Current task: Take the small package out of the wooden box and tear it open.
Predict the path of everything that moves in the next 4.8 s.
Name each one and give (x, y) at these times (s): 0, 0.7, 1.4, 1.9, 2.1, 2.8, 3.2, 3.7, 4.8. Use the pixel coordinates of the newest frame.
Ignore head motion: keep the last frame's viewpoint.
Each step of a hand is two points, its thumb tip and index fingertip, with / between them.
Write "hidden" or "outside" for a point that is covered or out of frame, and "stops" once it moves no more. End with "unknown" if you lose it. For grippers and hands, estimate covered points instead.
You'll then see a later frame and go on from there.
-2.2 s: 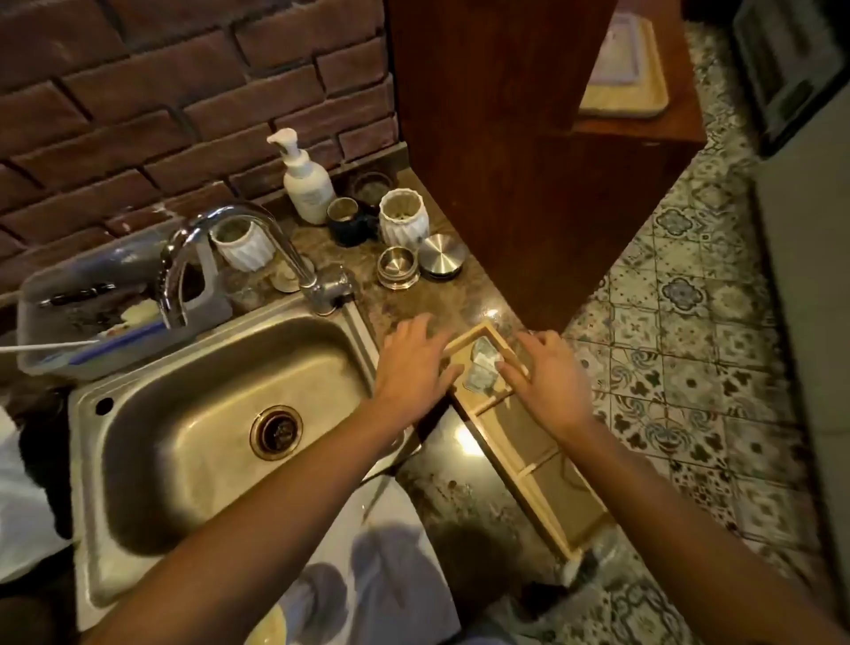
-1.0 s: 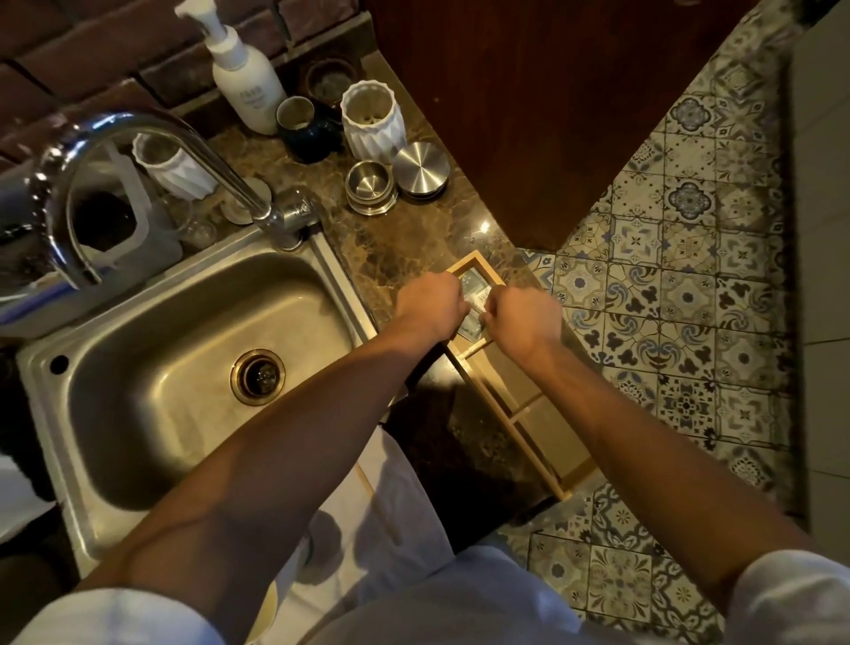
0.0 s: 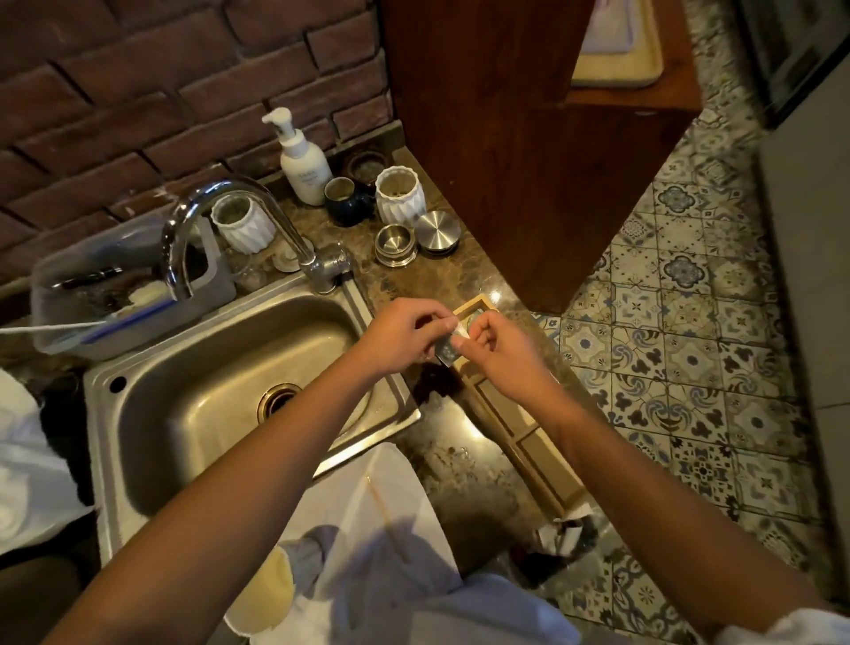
small grey-green and white sachet: (453, 344) (187, 538) outside outside outside outside outside outside outside
left hand: (453, 324)/(457, 331) (153, 507)/(165, 518) outside outside outside outside outside outside outside
right hand: (454, 340)/(470, 344) (218, 506)/(208, 491) outside outside outside outside outside outside outside

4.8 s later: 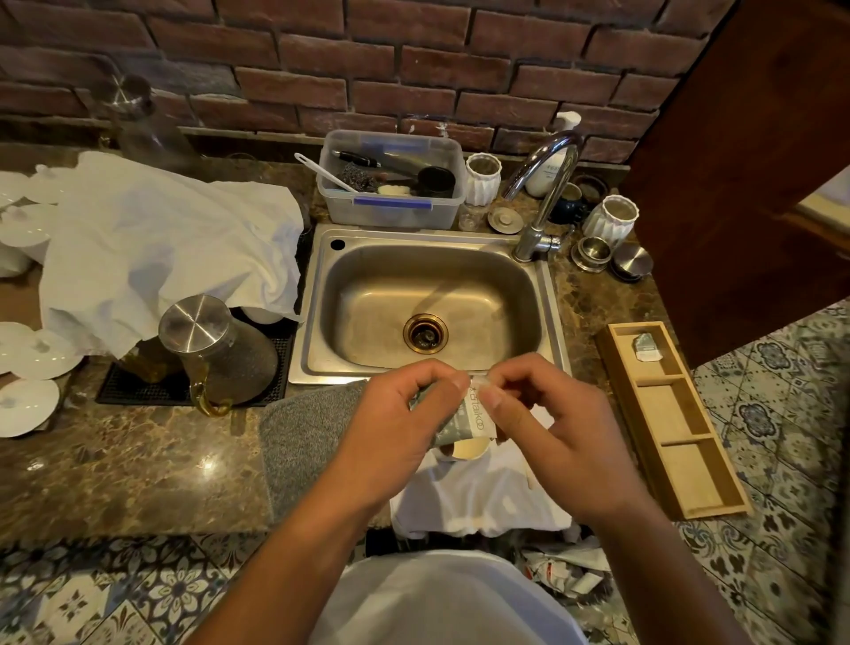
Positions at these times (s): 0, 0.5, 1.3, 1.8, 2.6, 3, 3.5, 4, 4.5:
small grey-green and white sachet: (461, 416) (461, 424) (466, 424) (462, 417) (468, 405) (458, 421) (453, 415) (453, 412) (451, 400)
left hand: (467, 375)/(479, 397) (477, 397)/(483, 418) (482, 402)/(486, 421) (481, 393)/(485, 412) (490, 413)/(499, 416) (492, 421)/(496, 455) (480, 400)/(491, 435) (474, 428)/(474, 472) (482, 413)/(473, 453)
right hand: (485, 390)/(481, 397) (495, 407)/(496, 414) (496, 404)/(487, 416) (494, 396)/(484, 393) (487, 425)/(482, 443) (491, 434)/(491, 452) (495, 428)/(488, 435) (491, 435)/(481, 447) (487, 426)/(479, 431)

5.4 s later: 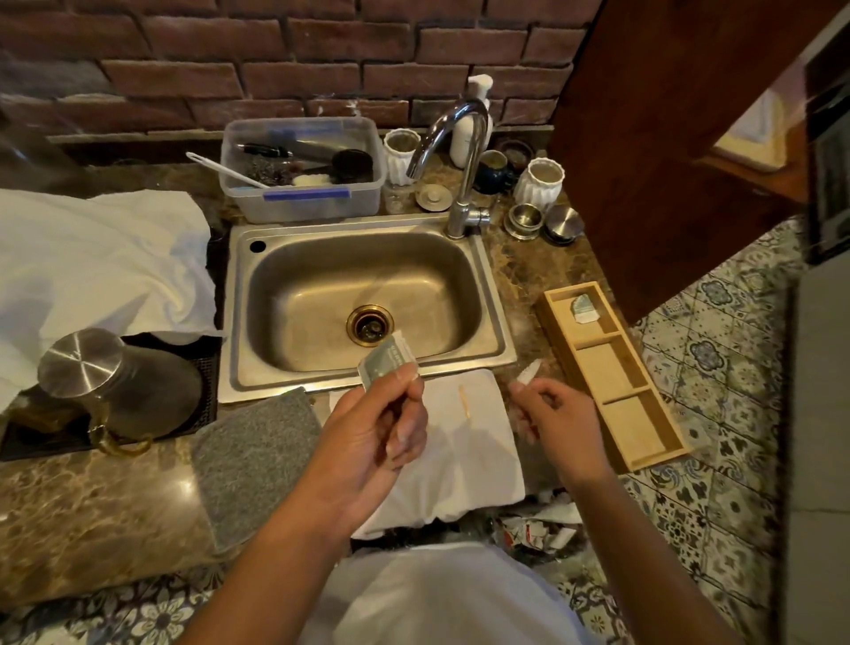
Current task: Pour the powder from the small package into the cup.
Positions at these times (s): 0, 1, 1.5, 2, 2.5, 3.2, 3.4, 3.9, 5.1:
small grey-green and white sachet: (388, 362) (466, 385) (470, 414) (458, 414) (404, 448) (403, 450) stops
narrow white strip of sachet wrapper: (529, 372) hidden hidden hidden (537, 420) stops
left hand: (419, 367)/(423, 394) (485, 394)/(483, 431) (486, 404)/(490, 468) (447, 412)/(443, 441) (397, 448)/(393, 484) (398, 449)/(397, 486) (396, 452)/(397, 482) (397, 454)/(394, 488) (395, 457)/(385, 491)
right hand: (516, 386)/(513, 405) (514, 384)/(506, 364) (483, 398)/(468, 387) (467, 397)/(466, 397) (414, 446)/(429, 471) (409, 445)/(426, 479) (408, 445)/(424, 481) stops

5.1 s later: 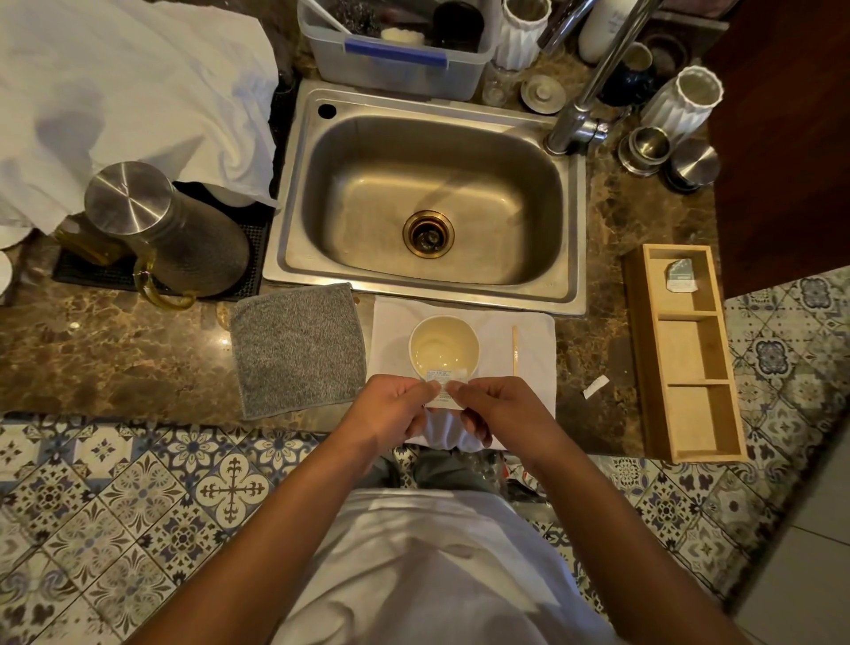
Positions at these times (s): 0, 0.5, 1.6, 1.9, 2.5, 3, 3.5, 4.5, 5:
small grey-green and white sachet: (445, 386) (444, 383) (448, 377) (446, 375) (445, 374) (445, 374) (438, 370) (442, 355) (444, 356)
left hand: (436, 384)/(420, 417) (439, 381)/(425, 417) (439, 373)/(431, 404) (438, 369)/(430, 402) (434, 370)/(431, 401) (433, 370)/(429, 401) (426, 367)/(427, 398) (432, 354)/(441, 381) (430, 355)/(440, 383)
right hand: (451, 380)/(461, 424) (452, 377)/(468, 422) (459, 371)/(466, 408) (463, 370)/(465, 403) (460, 365)/(471, 404) (460, 364)/(474, 402) (455, 360)/(460, 392) (456, 339)/(466, 374) (454, 346)/(471, 375)

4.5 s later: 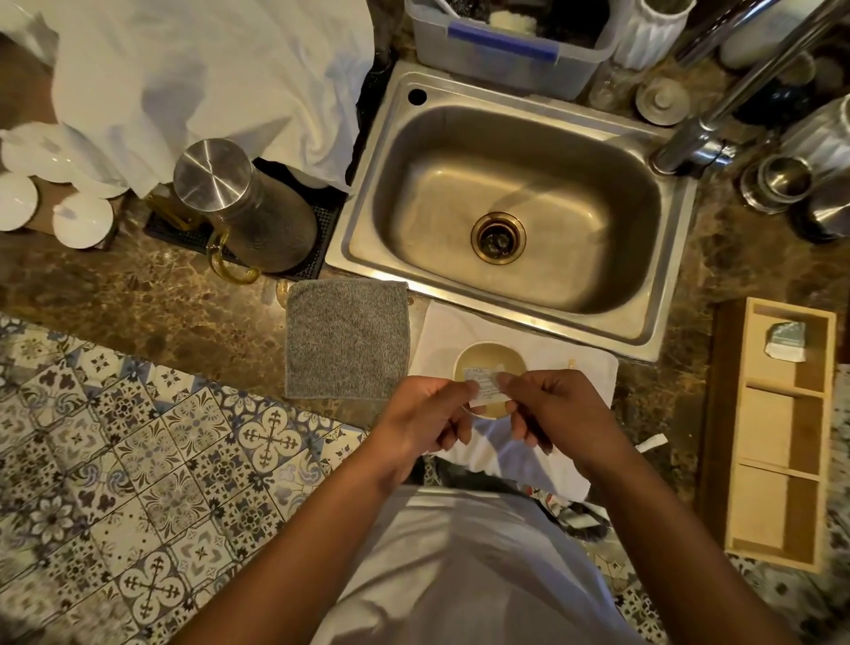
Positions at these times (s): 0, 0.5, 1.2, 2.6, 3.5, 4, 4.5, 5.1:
small grey-green and white sachet: (486, 387) (487, 389) (498, 386) (495, 397) (630, 450) (653, 462) (648, 454) (644, 456)
left hand: (476, 384)/(479, 415) (473, 385)/(478, 416) (486, 384)/(480, 419) (482, 406)/(478, 433) (610, 450)/(599, 468) (642, 457)/(624, 476) (632, 449)/(621, 458) (630, 448)/(602, 448)
right hand: (504, 373)/(507, 414) (501, 380)/(512, 415) (515, 370)/(524, 411) (511, 394)/(518, 430) (628, 466)/(633, 500) (654, 477)/(645, 506) (651, 467)/(643, 485) (644, 472)/(641, 492)

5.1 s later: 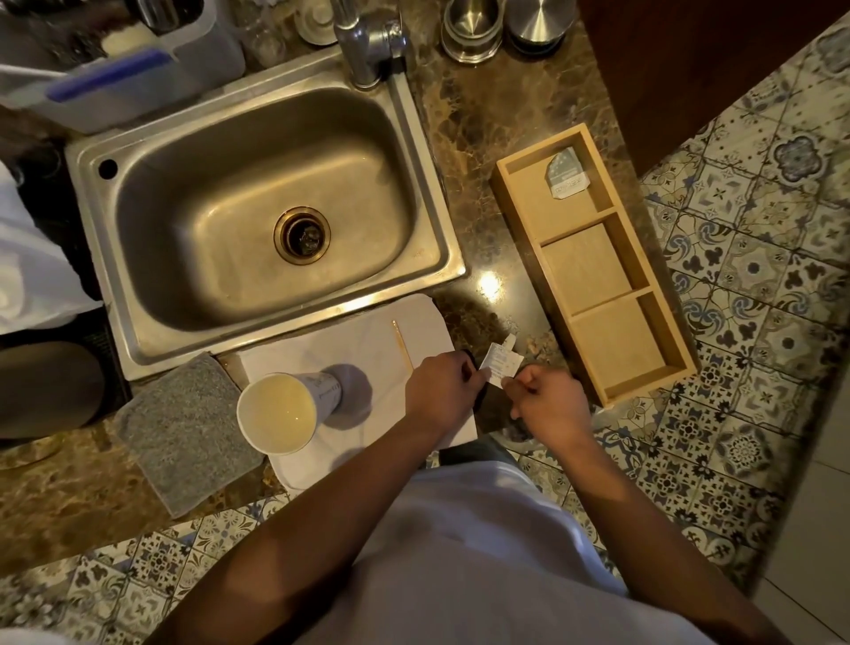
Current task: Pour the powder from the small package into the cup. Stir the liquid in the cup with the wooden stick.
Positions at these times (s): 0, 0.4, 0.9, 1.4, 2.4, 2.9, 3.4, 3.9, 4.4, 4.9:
small grey-green and white sachet: (501, 364) (500, 367) (484, 380) (457, 402) (399, 449) stops
thin wooden stir stick: (402, 346) (402, 346) (402, 346) (402, 346) (397, 347) (267, 373) (268, 405) (259, 410) (269, 397) (295, 405)
left hand: (488, 364)/(469, 377) (493, 362)/(469, 383) (461, 364)/(450, 382) (351, 408)/(370, 432) (234, 417)/(240, 432) (221, 426)/(231, 442) (234, 438)/(251, 448) (230, 433)/(252, 450) (231, 432)/(257, 443) (234, 425)/(258, 439)
right hand: (508, 378)/(512, 399) (507, 378)/(513, 396) (496, 368)/(503, 385) (426, 356)/(439, 365) (393, 391)/(416, 382) (293, 393)/(297, 399) (284, 408)/(271, 388) (244, 406)/(251, 384) (256, 387)/(259, 365) (271, 395)/(281, 379)

